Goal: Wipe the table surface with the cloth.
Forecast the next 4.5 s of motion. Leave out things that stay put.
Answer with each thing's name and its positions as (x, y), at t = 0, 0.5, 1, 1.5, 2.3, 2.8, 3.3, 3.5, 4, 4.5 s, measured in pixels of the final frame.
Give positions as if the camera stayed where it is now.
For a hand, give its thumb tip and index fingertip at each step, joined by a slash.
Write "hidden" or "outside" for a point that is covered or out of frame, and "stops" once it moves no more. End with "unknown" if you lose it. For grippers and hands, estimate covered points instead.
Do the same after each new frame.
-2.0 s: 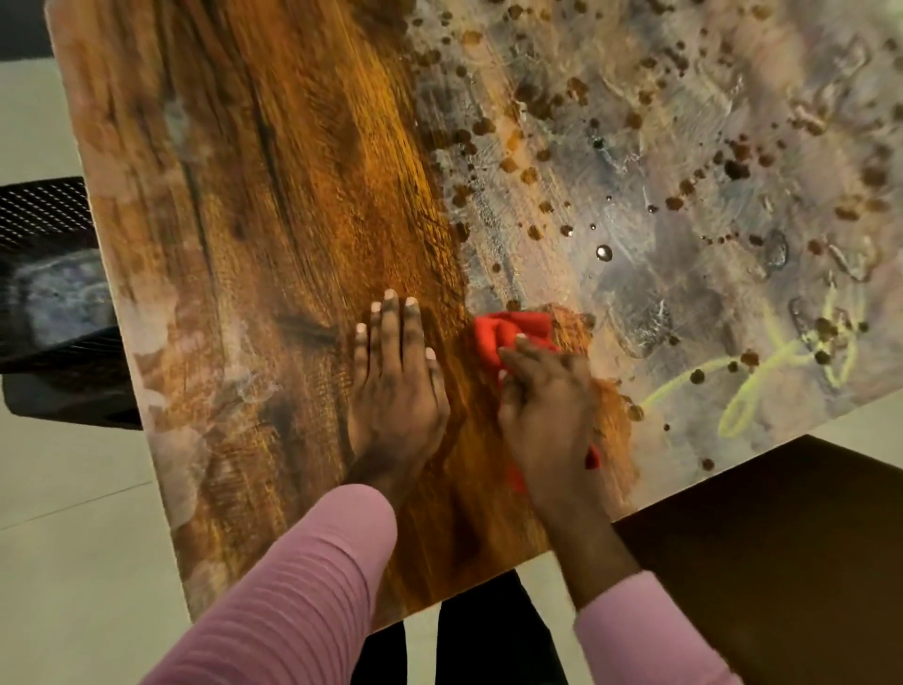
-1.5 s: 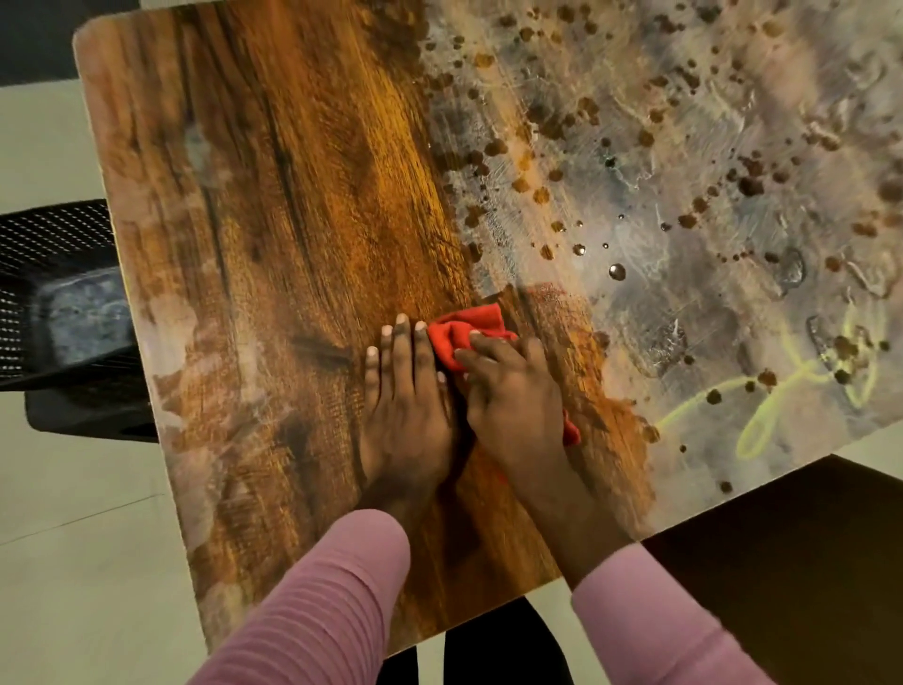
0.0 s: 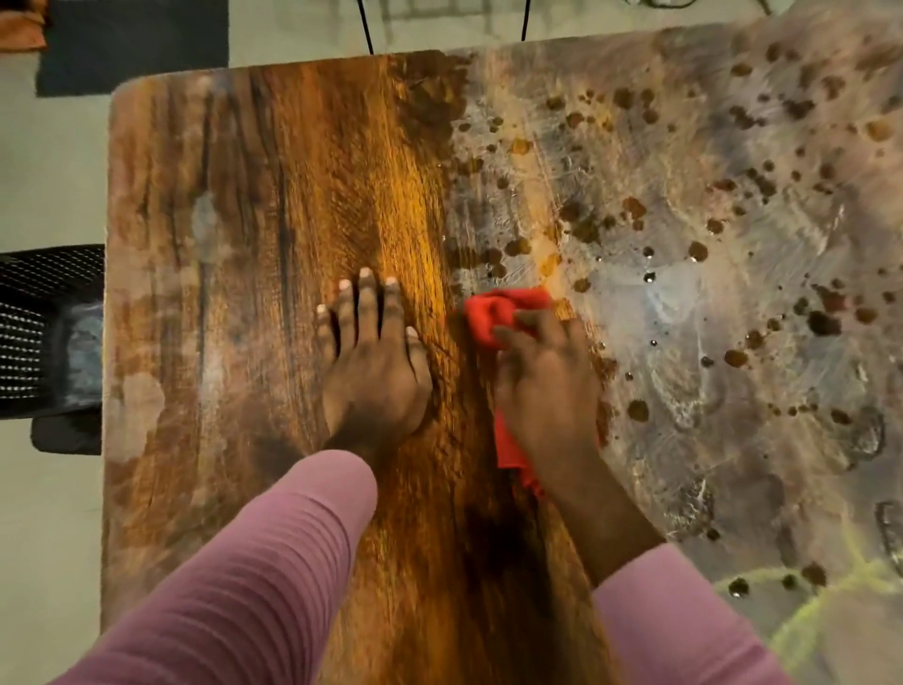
red cloth: (502, 322) (517, 269) (510, 211) (528, 166) (418, 143) (409, 88) (372, 69) (487, 55) (531, 60) (615, 71)
left hand: (408, 330)/(383, 277) (408, 331)/(384, 279) (408, 332)/(385, 282) (406, 329)/(383, 281) (376, 176)/(353, 143) (373, 171)/(350, 134) (375, 173)/(349, 137) (379, 171)/(355, 136) (384, 174)/(358, 134) (397, 181)/(381, 134)
right hand: (507, 357)/(498, 331) (521, 289)/(516, 267) (518, 231)/(511, 216) (537, 185)/(532, 166) (430, 160)/(418, 136) (423, 93)/(414, 73) (391, 75)/(379, 71) (493, 49)/(491, 53) (539, 62)/(531, 43) (629, 70)/(621, 70)

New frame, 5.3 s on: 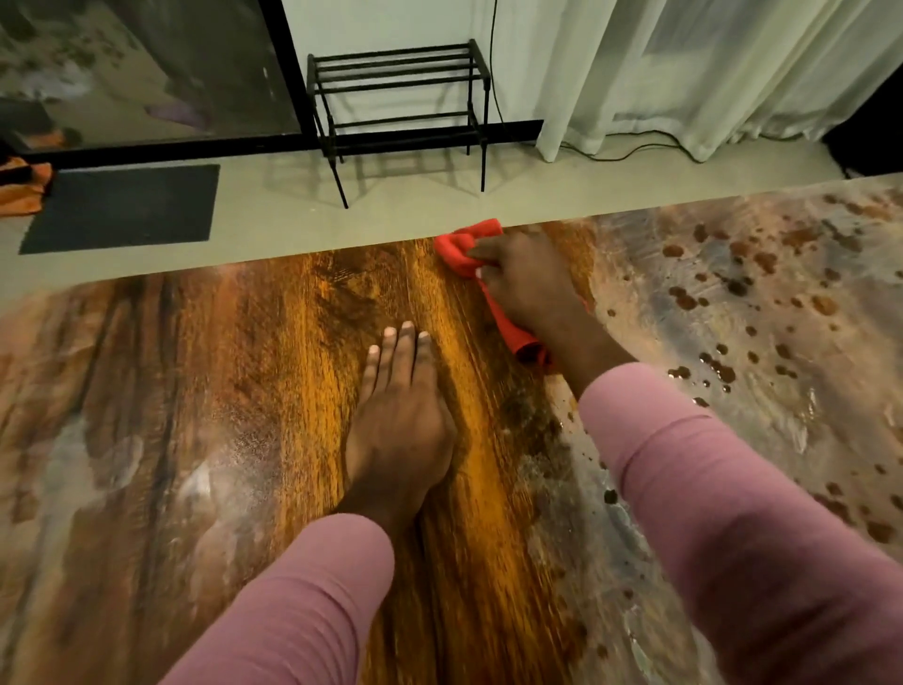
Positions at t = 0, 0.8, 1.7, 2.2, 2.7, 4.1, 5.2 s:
red cloth: (470, 254) (502, 317) (532, 473) (512, 590) outside outside outside
left hand: (432, 377)/(419, 323) (434, 380)/(416, 320) (431, 385)/(413, 323) (435, 430)/(425, 362) outside/(415, 611) outside/(455, 648) outside
right hand: (484, 265)/(471, 239) (512, 334)/(500, 304) (543, 514)/(526, 472) (536, 647)/(507, 607) outside outside outside

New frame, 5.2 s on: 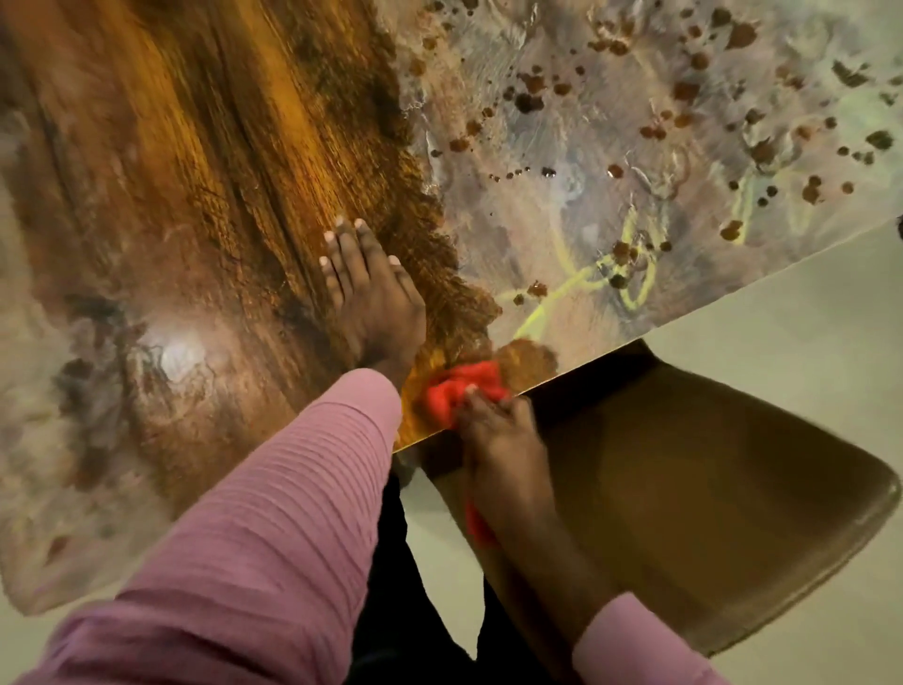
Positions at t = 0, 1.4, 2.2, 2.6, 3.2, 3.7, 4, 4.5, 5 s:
red cloth: (463, 393) (466, 292) (497, 201) (486, 166) (407, 169) (420, 118) (388, 96) (386, 68) (408, 8)
left hand: (387, 262)/(352, 226) (397, 273)/(357, 238) (397, 276)/(359, 244) (362, 214)/(327, 182) (342, 104)/(315, 69) (330, 87)/(304, 53) (334, 86)/(307, 50) (333, 82)/(308, 45) (328, 24)/outside
right hand: (471, 429)/(459, 397) (476, 327)/(465, 298) (492, 232)/(493, 207) (488, 199)/(487, 170) (418, 202)/(405, 178) (434, 146)/(423, 121) (397, 126)/(386, 103) (401, 93)/(388, 75) (420, 29)/(411, 8)

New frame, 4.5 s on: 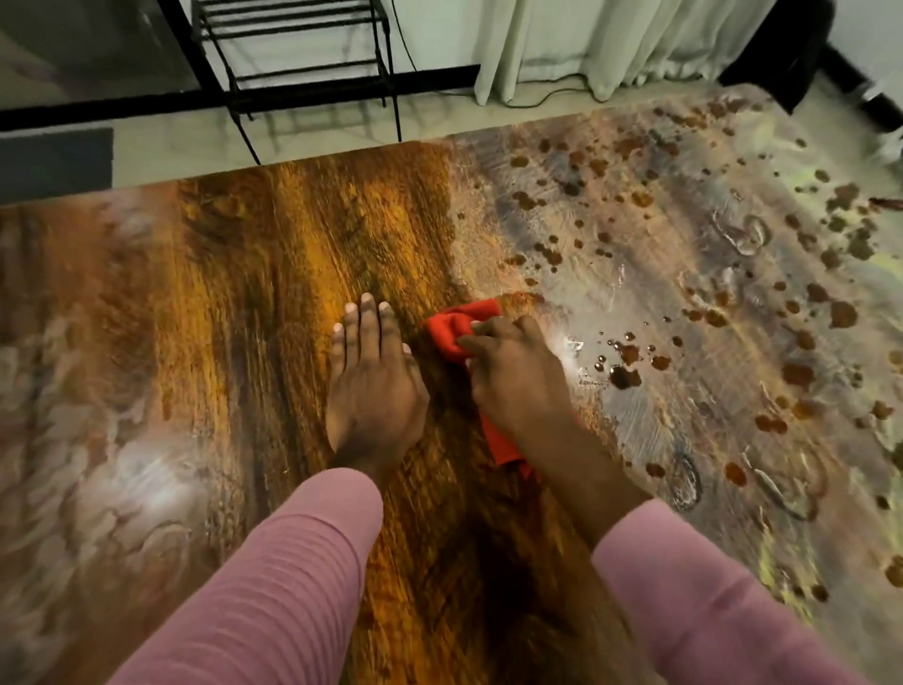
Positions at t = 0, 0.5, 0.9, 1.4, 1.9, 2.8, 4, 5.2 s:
red cloth: (463, 331) (490, 264) (477, 234) (474, 180) (416, 148) (482, 150) (526, 126) (519, 250)
left hand: (402, 345)/(376, 299) (405, 284)/(375, 240) (394, 240)/(364, 200) (407, 233)/(378, 192) (410, 232)/(381, 192) (413, 230)/(387, 184) (484, 242)/(458, 202) (484, 249)/(457, 210)
right hand: (478, 359)/(464, 336) (501, 285)/(492, 262) (488, 252)/(481, 229) (478, 192)/(480, 175) (420, 161)/(419, 142) (489, 158)/(483, 149) (532, 123)/(533, 121) (532, 268)/(514, 246)

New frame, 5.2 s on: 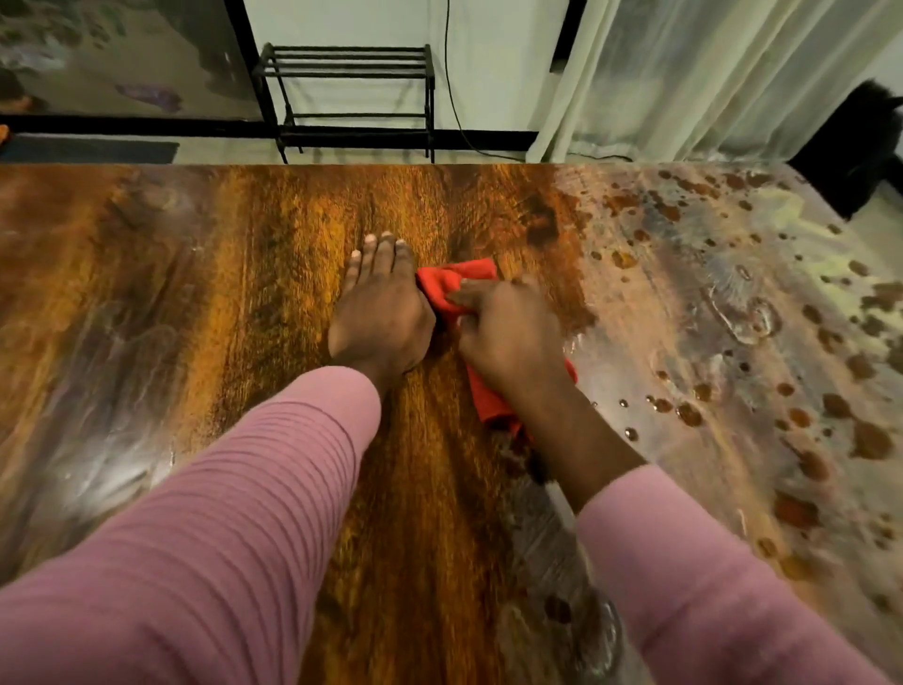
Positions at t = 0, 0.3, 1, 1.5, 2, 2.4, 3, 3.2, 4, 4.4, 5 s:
red cloth: (456, 290) (546, 294) (513, 402) (592, 454) (592, 519) (641, 594) outside outside outside outside outside
left hand: (416, 282)/(397, 235) (417, 283)/(398, 238) (421, 285)/(400, 238) (413, 470)/(381, 399) (439, 553)/(410, 471) (438, 557)/(410, 473) (439, 554)/(408, 474) (436, 561)/(413, 486) outside/(550, 661) outside/(544, 650) outside/(541, 649)
right hand: (466, 312)/(452, 284) (554, 311)/(552, 289) (528, 439)/(515, 390) (608, 497)/(593, 439) (606, 564)/(590, 503) (661, 648)/(638, 583) outside outside outside outside outside

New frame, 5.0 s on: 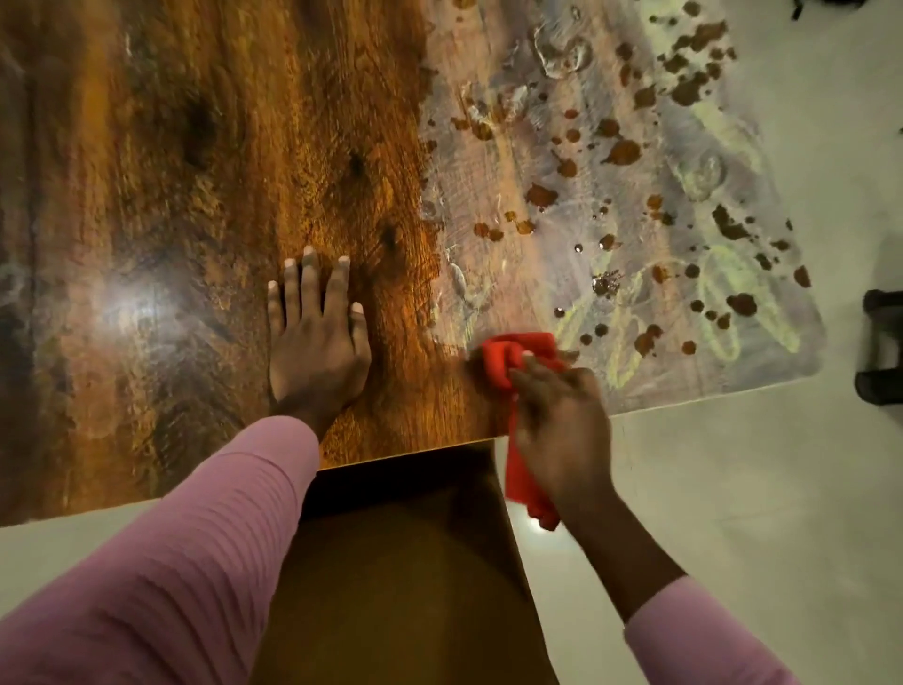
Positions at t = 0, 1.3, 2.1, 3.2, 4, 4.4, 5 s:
red cloth: (518, 367) (432, 269) (424, 182) (490, 86) (425, 46) (417, 3) outside
left hand: (354, 306)/(336, 259) (345, 291)/(319, 247) (364, 171)/(334, 129) (370, 155)/(344, 109) (388, 74)/(367, 35) stops
right hand: (521, 403)/(512, 365) (441, 302)/(431, 268) (418, 218)/(414, 193) (492, 113)/(489, 90) (434, 67)/(424, 46) (422, 30)/(412, 12) outside

